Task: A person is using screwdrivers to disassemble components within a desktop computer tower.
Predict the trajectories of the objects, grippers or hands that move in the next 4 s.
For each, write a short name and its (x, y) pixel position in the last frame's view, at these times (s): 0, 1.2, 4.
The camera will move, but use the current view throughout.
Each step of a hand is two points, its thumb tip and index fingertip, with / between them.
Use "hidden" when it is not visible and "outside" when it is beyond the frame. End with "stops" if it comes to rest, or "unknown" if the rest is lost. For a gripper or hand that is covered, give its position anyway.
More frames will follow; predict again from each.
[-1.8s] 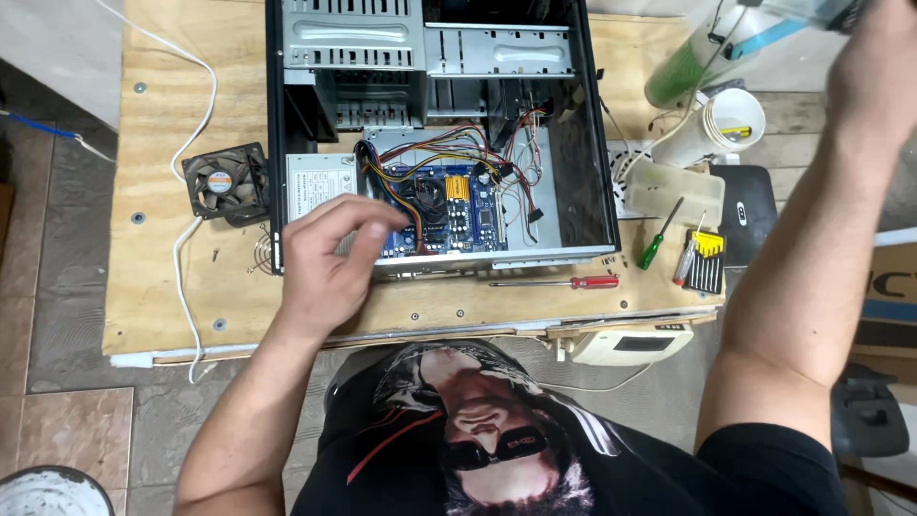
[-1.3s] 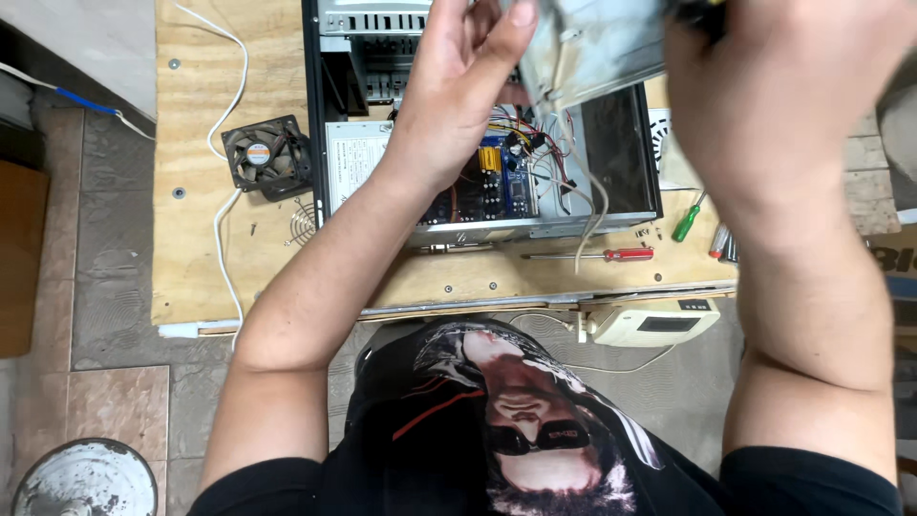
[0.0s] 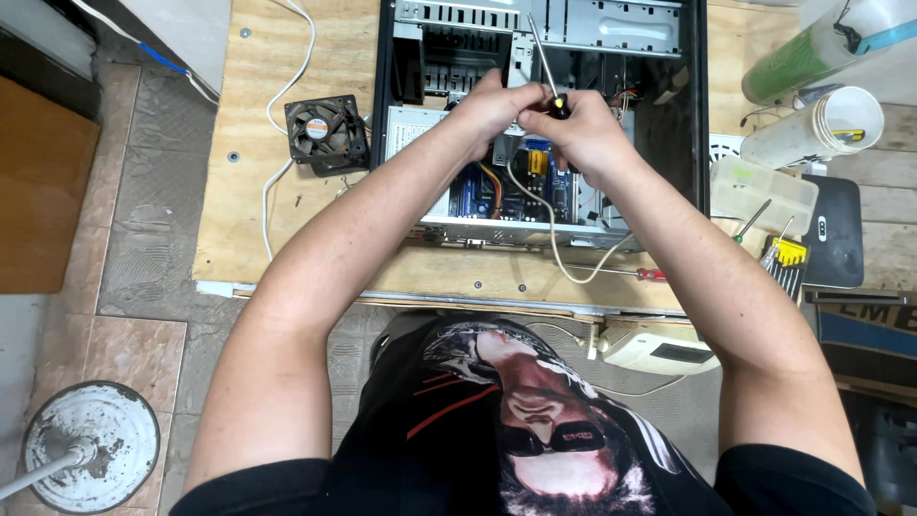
black and yellow screwdriver: (553, 92) (653, 138) (664, 136)
metal drive unit with grey cable: (504, 132) (418, 71) (491, 107)
left hand: (545, 83)/(502, 70) (469, 61)/(459, 47) (491, 71)/(477, 63)
right hand: (520, 116)/(521, 116) (625, 157)/(609, 149) (631, 146)/(618, 147)

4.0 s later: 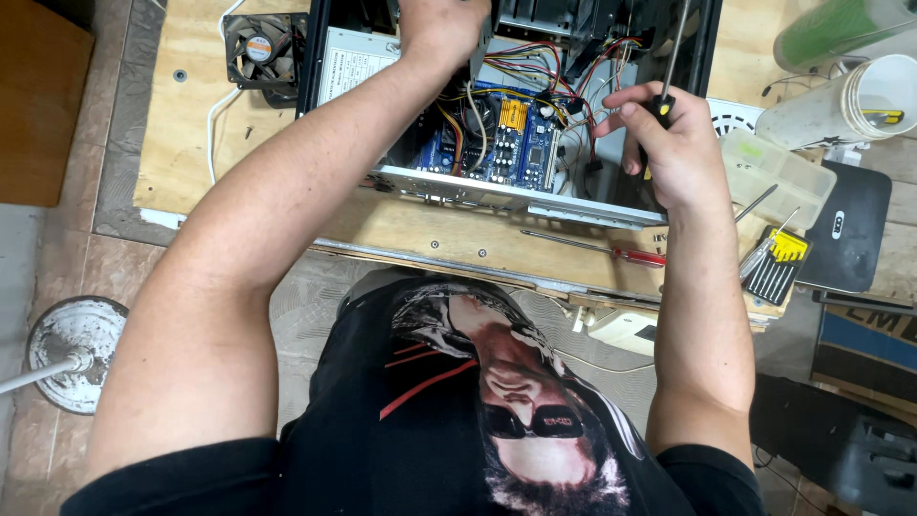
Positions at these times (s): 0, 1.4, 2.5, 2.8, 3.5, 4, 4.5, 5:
black and yellow screwdriver: (663, 97) (645, 104) (608, 68) (572, 44) (570, 44) (562, 37) (562, 27) (558, 19)
metal drive unit with grey cable: (477, 46) (534, 43) (560, 36) (537, 38) (545, 28) (540, 14) (533, 23) (529, 22)
left hand: (479, 0)/outside (538, 62)/(529, 51) (575, 60)/(547, 83) (550, 57)/(546, 72) (544, 85)/(558, 75) (556, 47)/(554, 58) (523, 39)/(527, 74) (519, 42)/(527, 77)
right hand: (625, 106)/(609, 107) (604, 114)/(594, 115) (585, 63)/(584, 55) (546, 34)/(546, 61) (542, 65)/(549, 32) (542, 44)/(544, 30) (540, 29)/(541, 26) (538, 22)/(538, 17)

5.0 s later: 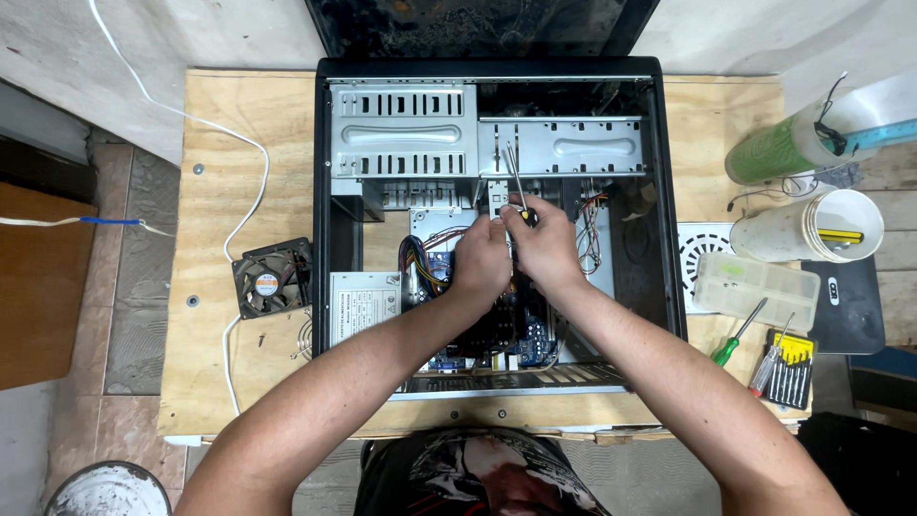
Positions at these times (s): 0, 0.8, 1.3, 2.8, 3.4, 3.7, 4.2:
black and yellow screwdriver: (523, 205) (524, 201) (558, 185) (563, 186) (572, 182) stops
metal drive unit with grey cable: (497, 205) (496, 205) (498, 208) (505, 209) (517, 212) stops
left hand: (491, 218)/(504, 242) (494, 219)/(509, 233) (494, 219)/(507, 235) (515, 219)/(519, 232) (543, 239)/(539, 228) (558, 250)/(548, 233) (561, 254)/(550, 240)
right hand: (505, 212)/(504, 203) (506, 207)/(505, 202) (529, 186)/(526, 179) (533, 203)/(532, 182) (550, 200)/(538, 187) (557, 199)/(543, 188) (558, 196)/(545, 186)

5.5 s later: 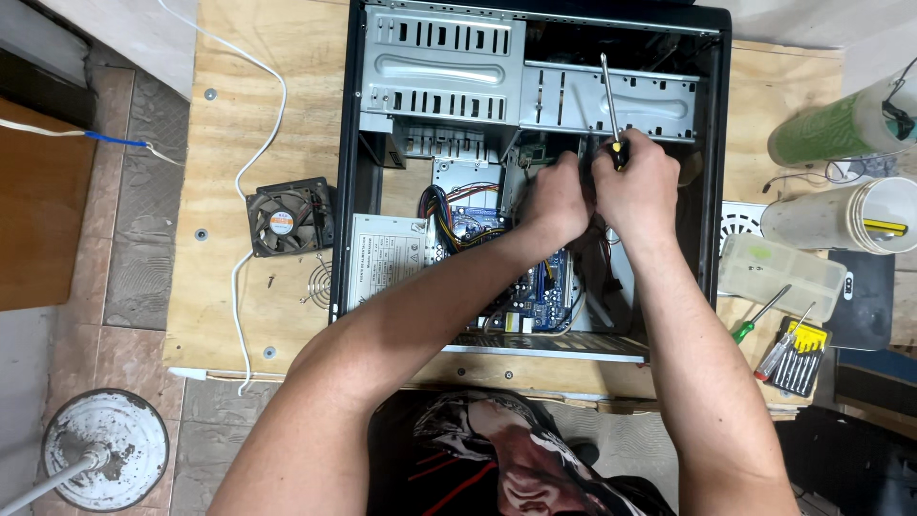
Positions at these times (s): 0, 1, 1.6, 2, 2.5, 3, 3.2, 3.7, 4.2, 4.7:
black and yellow screwdriver: (615, 138) (635, 127) (592, 166) (591, 165) (588, 165) (580, 168) (570, 167) (558, 179) (543, 166) (541, 166)
metal drive unit with grey cable: (556, 161) (546, 163) (544, 160) (556, 158) (554, 153) (548, 153) (536, 155) (534, 156) (531, 151) (527, 150)
left hand: (586, 196)/(577, 178) (574, 140)/(572, 145) (566, 138)/(565, 147) (575, 156)/(549, 142) (554, 145)/(569, 174) (548, 140)/(568, 159) (532, 138)/(549, 154) (555, 179)/(529, 178) (531, 171)/(525, 167) (517, 171)/(506, 149)
right hand: (609, 154)/(605, 148) (619, 150)/(603, 150) (577, 193)/(572, 157) (572, 193)/(574, 144) (569, 193)/(567, 142) (561, 192)/(556, 137) (554, 193)/(547, 137) (535, 189)/(531, 180) (535, 173)/(535, 174) (527, 173)/(538, 170)

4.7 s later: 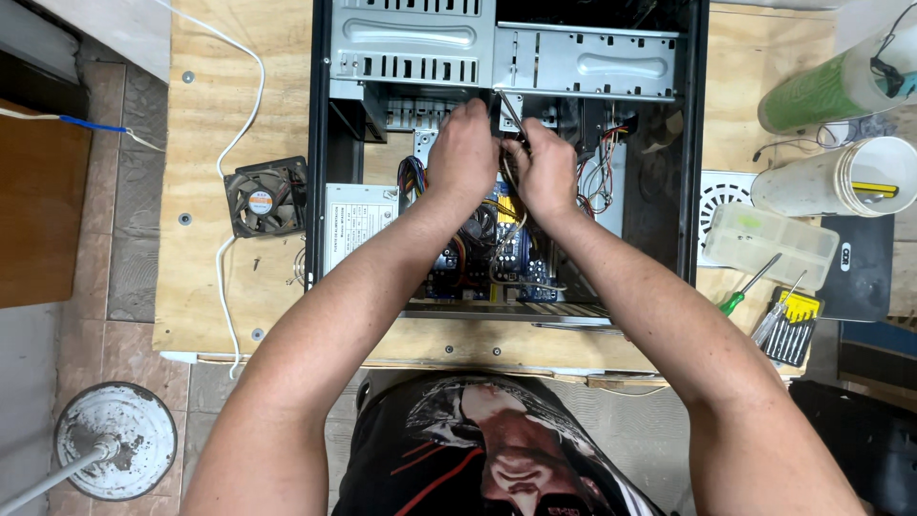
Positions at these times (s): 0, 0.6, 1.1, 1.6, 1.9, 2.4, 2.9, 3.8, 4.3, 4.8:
black and yellow screwdriver: (521, 135) (533, 149) (528, 137) (522, 131) (521, 135) (512, 123) (506, 118) (511, 122) (510, 117) (508, 114)
left hand: (495, 139)/(484, 117) (521, 147)/(491, 114) (523, 150)/(490, 117) (515, 137)/(485, 121) (515, 135)/(485, 124) (505, 113)/(485, 122) (503, 118)/(485, 129) (505, 115)/(487, 131) (506, 108)/(486, 126) (501, 113)/(486, 127)
right hand: (507, 142)/(518, 139) (510, 162)/(511, 155) (516, 156)/(511, 158) (513, 145)/(506, 130) (517, 144)/(507, 133) (510, 131)/(507, 131) (507, 124)/(504, 132) (506, 119)/(505, 129) (510, 124)/(508, 131) (517, 126)/(511, 132)

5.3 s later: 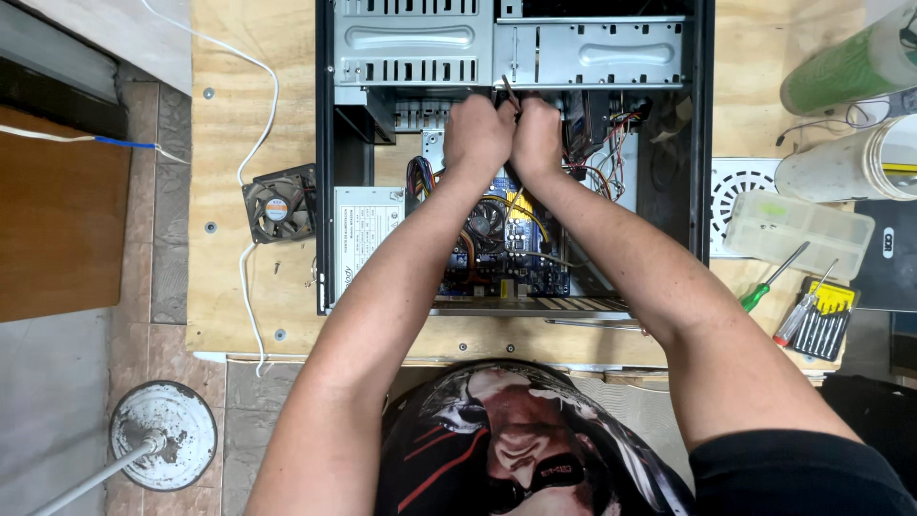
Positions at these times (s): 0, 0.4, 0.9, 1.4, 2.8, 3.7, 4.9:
black and yellow screwdriver: (513, 99) (536, 104) (605, 53) (561, 41) (561, 28) (678, 100) (528, 390)
metal drive unit with grey cable: hidden (507, 79) (511, 48) (505, 45) (521, 35) (497, 55) hidden
left hand: (509, 100)/(503, 132) (507, 107)/(501, 91) (512, 70)/(500, 77) (528, 65)/(510, 82) (554, 68)/(536, 73) (526, 87)/(502, 92) (504, 378)/(506, 376)
right hand: (519, 109)/(515, 120) (526, 132)/(517, 126) (601, 73)/(577, 72) (541, 47)/(510, 14) (525, 11)/(532, 11) (630, 73)/(618, 84) (518, 415)/(532, 402)

